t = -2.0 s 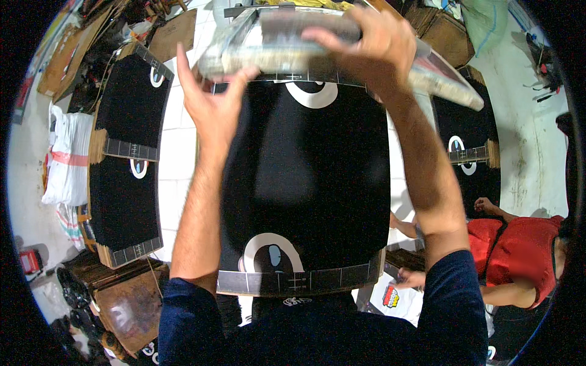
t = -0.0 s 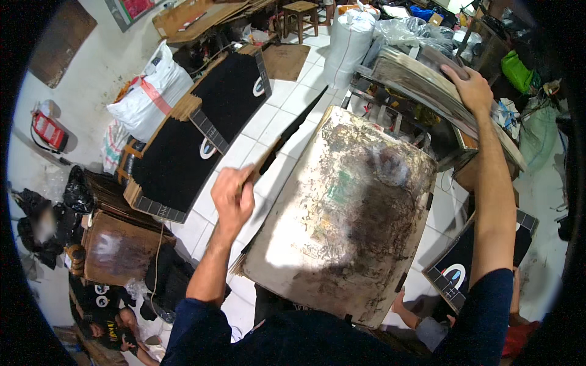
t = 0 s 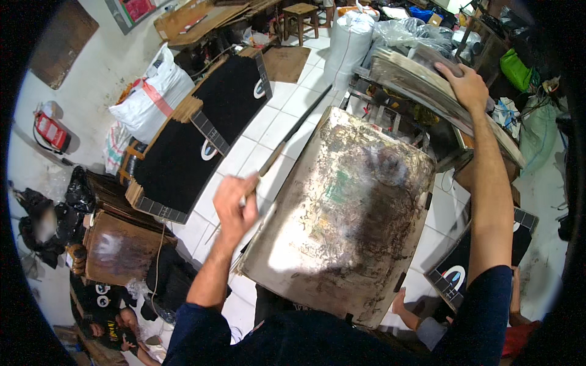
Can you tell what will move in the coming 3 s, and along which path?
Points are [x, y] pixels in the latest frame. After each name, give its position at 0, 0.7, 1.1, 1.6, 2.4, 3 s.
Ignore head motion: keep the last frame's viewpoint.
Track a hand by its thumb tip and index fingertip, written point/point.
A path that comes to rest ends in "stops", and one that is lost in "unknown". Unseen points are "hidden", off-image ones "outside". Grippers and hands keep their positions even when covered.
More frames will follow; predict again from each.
hinged screen printing frame: [440, 94] [444, 106] [446, 105] [437, 102] [439, 107] [438, 108]
wooden squeegee: [443, 62] [444, 77] [448, 78] [451, 81] hidden hidden
board with black printed fabric: [282, 151] [316, 190] [321, 193] [361, 226] [342, 224] [343, 223]
left hand: [251, 188]/[258, 177] [339, 280]/[349, 267] [222, 215]/[224, 228] [254, 233]/[252, 248] [253, 254]/[238, 244] [254, 251]/[235, 234]
right hand: [439, 67]/[460, 67] [427, 73]/[448, 71] [433, 74]/[456, 71] [434, 76]/[458, 79] [437, 66]/[459, 74] [441, 56]/[467, 66]

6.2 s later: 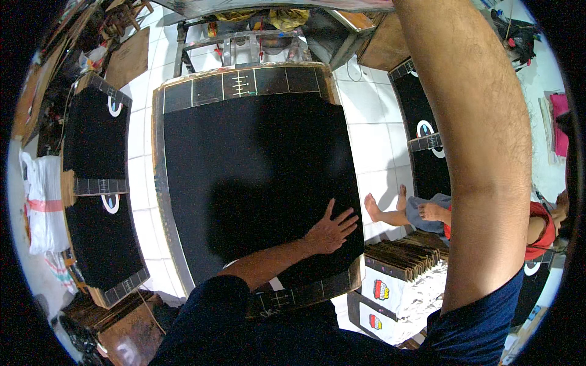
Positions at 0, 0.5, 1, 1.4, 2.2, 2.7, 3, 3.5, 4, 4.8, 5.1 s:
hinged screen printing frame: [293, 4] outside [274, 103] [274, 103] [274, 109] [277, 112] [277, 114] [280, 113] [274, 105] stops
wooden squeegee: hidden hidden [272, 142] [270, 118] [265, 137] [259, 102] [269, 98] [266, 138] [268, 140] [263, 125] [258, 81]
left hand: [345, 243]/[355, 225] [322, 211]/[323, 188] [188, 174]/[204, 167] [232, 188]/[192, 168] [229, 187]/[191, 168] [225, 191]/[188, 171] [224, 191]/[187, 170] [225, 187]/[188, 167] [231, 187]/[191, 168] stops
right hand: outside outside [252, 153]/[271, 137] [266, 120]/[264, 114] [261, 137]/[256, 133] [257, 105]/[253, 102] [265, 98]/[266, 91] [267, 135]/[266, 129] [268, 143]/[262, 130] [267, 122]/[261, 118] [259, 77]/[254, 74]

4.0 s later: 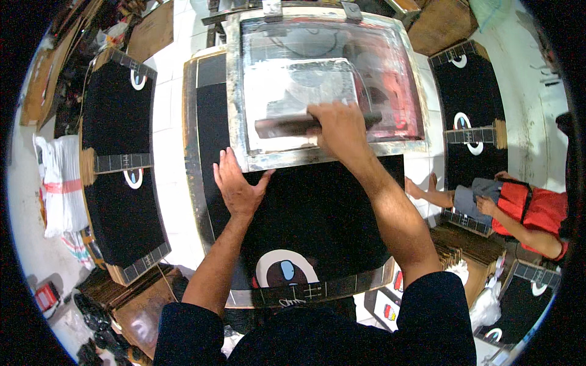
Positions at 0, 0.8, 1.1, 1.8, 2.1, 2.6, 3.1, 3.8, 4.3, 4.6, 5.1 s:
hinged screen printing frame: [325, 84] [323, 82] [322, 84] [323, 85] [323, 86] [328, 87] [323, 84] [322, 83] [328, 70] outside outside
wooden squeegee: [319, 124] [313, 106] [308, 56] [310, 62] [317, 133] [321, 133] [320, 128] [321, 118] [334, 93] outside hidden
left hand: [271, 170]/[227, 149] [272, 175]/[231, 151] [270, 174]/[229, 151] [270, 174]/[231, 151] [272, 171]/[230, 149] [273, 168]/[226, 146] [273, 170]/[229, 150] [273, 169]/[230, 150] [260, 131]/[185, 111] [187, 142]/[175, 140] [232, 268]/[231, 266]
right hand: [318, 127]/[313, 112] [318, 103]/[311, 98] [310, 52]/[304, 48] [307, 65]/[306, 55] [322, 134]/[316, 125] [325, 138]/[317, 126] [322, 130]/[318, 115] [328, 123]/[322, 111] [316, 103]/[356, 73] outside unknown

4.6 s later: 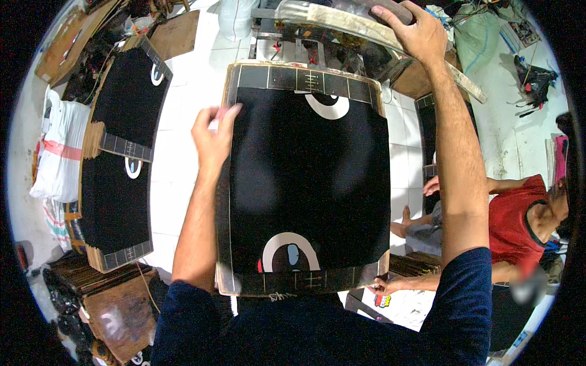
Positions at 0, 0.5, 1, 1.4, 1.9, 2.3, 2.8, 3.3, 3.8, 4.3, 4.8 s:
hinged screen printing frame: [380, 32] [365, 12] [361, 15] [360, 8] [390, 26] [389, 35] [394, 32] [389, 31] [387, 31] [388, 27] [388, 32]
wooden squeegee: [398, 13] outside outside outside outside outside outside [401, 3] hidden hidden hidden
board with black printed fabric: hidden [228, 201] [228, 197] [200, 159] [225, 176] [254, 173] [261, 166] [310, 171] [301, 189] [299, 191] [298, 186]
left hand: [234, 119]/[221, 117] [221, 269]/[220, 267] [205, 271]/[204, 270] [171, 183]/[168, 184] [276, 275]/[275, 262] [357, 262]/[366, 248] [183, 235]/[173, 243] [207, 246]/[216, 258] [229, 264]/[220, 264] [229, 268]/[213, 266] [224, 263]/[205, 261]
right hand: [375, 10]/[400, 9] outside outside outside outside outside outside outside outside outside outside

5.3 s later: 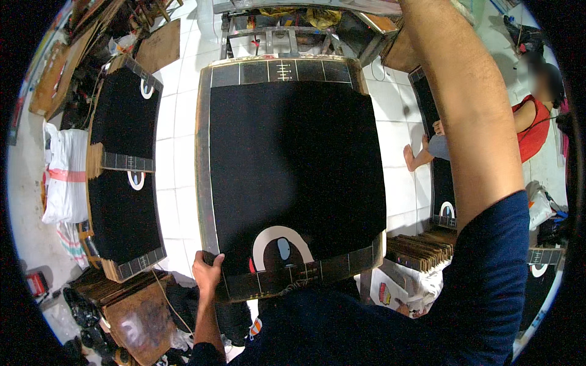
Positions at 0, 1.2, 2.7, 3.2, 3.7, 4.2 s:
hinged screen printing frame: [334, 4] outside hidden hidden hidden [318, 87]
left hand: [222, 255]/[206, 256] [301, 98]/[281, 78] [366, 130]/[365, 109] [371, 213]/[380, 195] [373, 217]/[381, 198] [226, 137]/[246, 128]

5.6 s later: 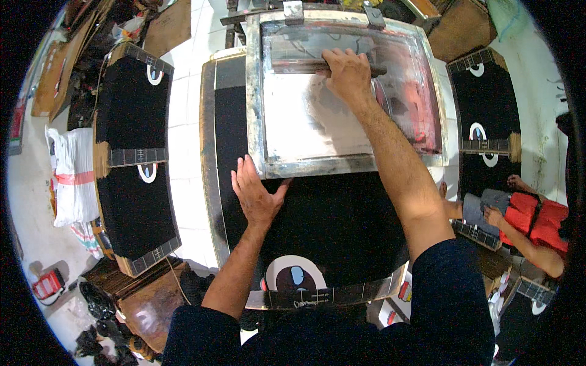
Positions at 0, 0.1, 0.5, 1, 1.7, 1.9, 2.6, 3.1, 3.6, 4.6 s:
hinged screen printing frame: [344, 93] [343, 95] [347, 95] [350, 93] [342, 91] [344, 92] [361, 67] outside outside outside
wooden squeegee: [330, 68] [333, 83] [341, 137] [343, 122] [330, 56] [333, 77] [364, 51] hidden hidden outside
board with black printed fabric: hidden hidden hidden hidden hidden hidden hidden hidden [242, 202] [213, 301]
left hand: [288, 179]/[248, 157] [287, 179]/[249, 157] [290, 176]/[243, 150] [287, 174]/[247, 154] [290, 179]/[247, 158] [288, 178]/[248, 158] [269, 114]/[174, 89] [242, 252]/[242, 252] [240, 275]/[239, 271] [300, 349]/[290, 342]
right hand: [328, 68]/[326, 60] [333, 86]/[330, 76] [343, 145]/[338, 134] [341, 127]/[342, 110] [329, 64]/[328, 47] [334, 87]/[336, 71] [352, 65]/[402, 40] unknown

